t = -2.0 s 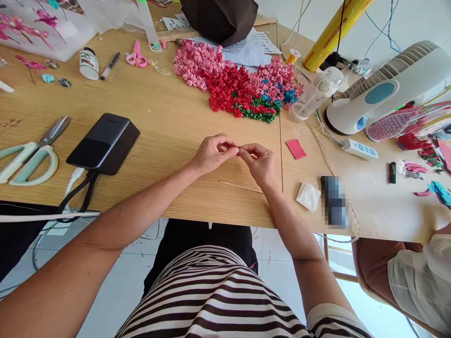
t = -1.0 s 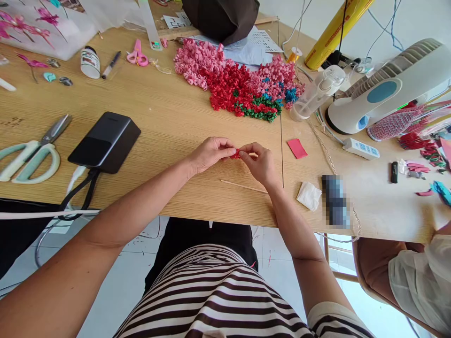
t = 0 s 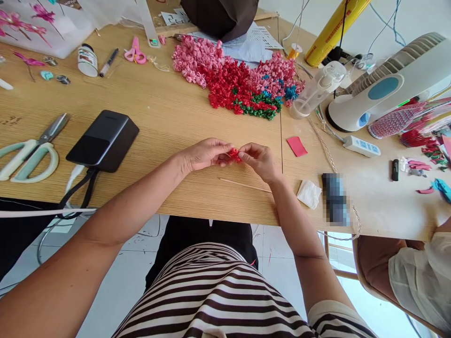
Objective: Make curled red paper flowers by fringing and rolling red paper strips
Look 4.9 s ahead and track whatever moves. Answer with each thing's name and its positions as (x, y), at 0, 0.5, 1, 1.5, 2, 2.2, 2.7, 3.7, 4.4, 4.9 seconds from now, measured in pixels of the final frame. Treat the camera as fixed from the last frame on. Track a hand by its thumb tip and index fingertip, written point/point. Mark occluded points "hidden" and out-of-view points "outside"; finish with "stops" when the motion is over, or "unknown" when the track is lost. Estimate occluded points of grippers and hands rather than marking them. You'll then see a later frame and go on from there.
small red curled paper flower: (235, 155) (236, 151) (242, 150) (237, 151) (239, 154) (244, 156) (241, 153) (239, 153) (235, 154) (233, 155)
left hand: (239, 146)/(236, 156) (241, 145)/(236, 150) (243, 149)/(239, 147) (239, 148)/(238, 149) (237, 148)/(237, 149) (240, 153)/(240, 152) (239, 148)/(236, 147) (238, 144)/(238, 146) (239, 151)/(235, 153) (239, 152)/(235, 153)
right hand: (236, 153)/(237, 156) (238, 150)/(240, 152) (242, 144)/(243, 149) (235, 146)/(237, 151) (236, 147)/(239, 153) (238, 145)/(242, 151) (238, 145)/(242, 151) (237, 144)/(239, 152) (235, 149)/(235, 154) (235, 151)/(236, 155)

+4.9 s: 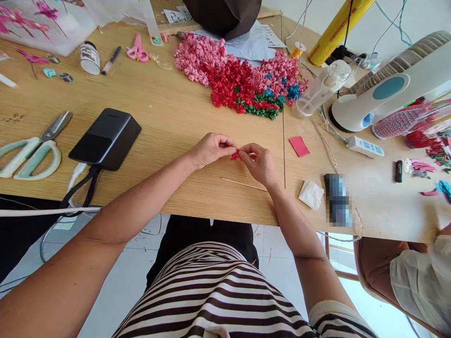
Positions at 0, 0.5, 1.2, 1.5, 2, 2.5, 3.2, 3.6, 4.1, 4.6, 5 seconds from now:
small red curled paper flower: (235, 155) (234, 156) (233, 159) (235, 155) (239, 155) (245, 158) (244, 155) (240, 151) (239, 153) (236, 153) (235, 155)
left hand: (241, 152)/(237, 152) (242, 155)/(236, 157) (242, 158)/(235, 158) (240, 143)/(234, 146) (241, 150)/(238, 151) (239, 152)/(241, 153) (240, 150)/(242, 151) (242, 142)/(239, 142) (243, 150)/(240, 149) (241, 151)/(239, 151) (244, 154)/(238, 154)

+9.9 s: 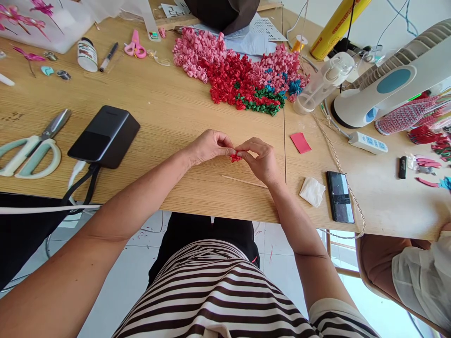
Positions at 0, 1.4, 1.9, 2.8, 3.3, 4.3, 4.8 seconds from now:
small red curled paper flower: (235, 157) (236, 153) (242, 141) (236, 129) (233, 125) (239, 133) (241, 136)
left hand: (242, 155)/(233, 152) (243, 150)/(237, 152) (249, 144)/(241, 147) (236, 132)/(230, 134) (235, 126)/(227, 134) (243, 133)/(237, 137) (246, 136)/(238, 140)
right hand: (235, 150)/(234, 154) (239, 149)/(238, 153) (243, 141)/(241, 146) (232, 153)/(224, 132) (226, 156)/(224, 129) (241, 140)/(243, 136) (243, 139)/(243, 135)

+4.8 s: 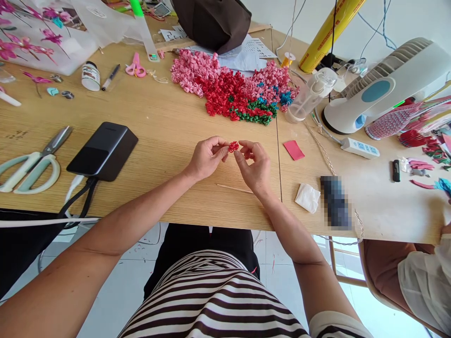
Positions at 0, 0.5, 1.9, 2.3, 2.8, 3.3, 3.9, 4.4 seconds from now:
right hand: (236, 149)/(236, 145) (241, 150)/(237, 149) (239, 148)/(235, 147) (234, 151)/(233, 148) (240, 149)/(236, 151) (229, 153)/(232, 153) (238, 148)/(234, 148) (237, 149)/(233, 149)

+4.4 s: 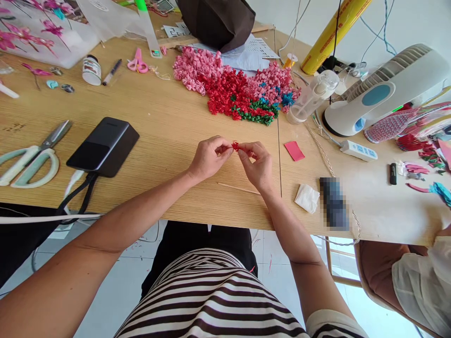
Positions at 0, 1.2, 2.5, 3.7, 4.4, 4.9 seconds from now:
right hand: (238, 148)/(235, 148) (237, 145)/(239, 152) (241, 148)/(235, 147) (245, 147)/(236, 143) (236, 147)/(234, 146) (244, 146)/(242, 142)

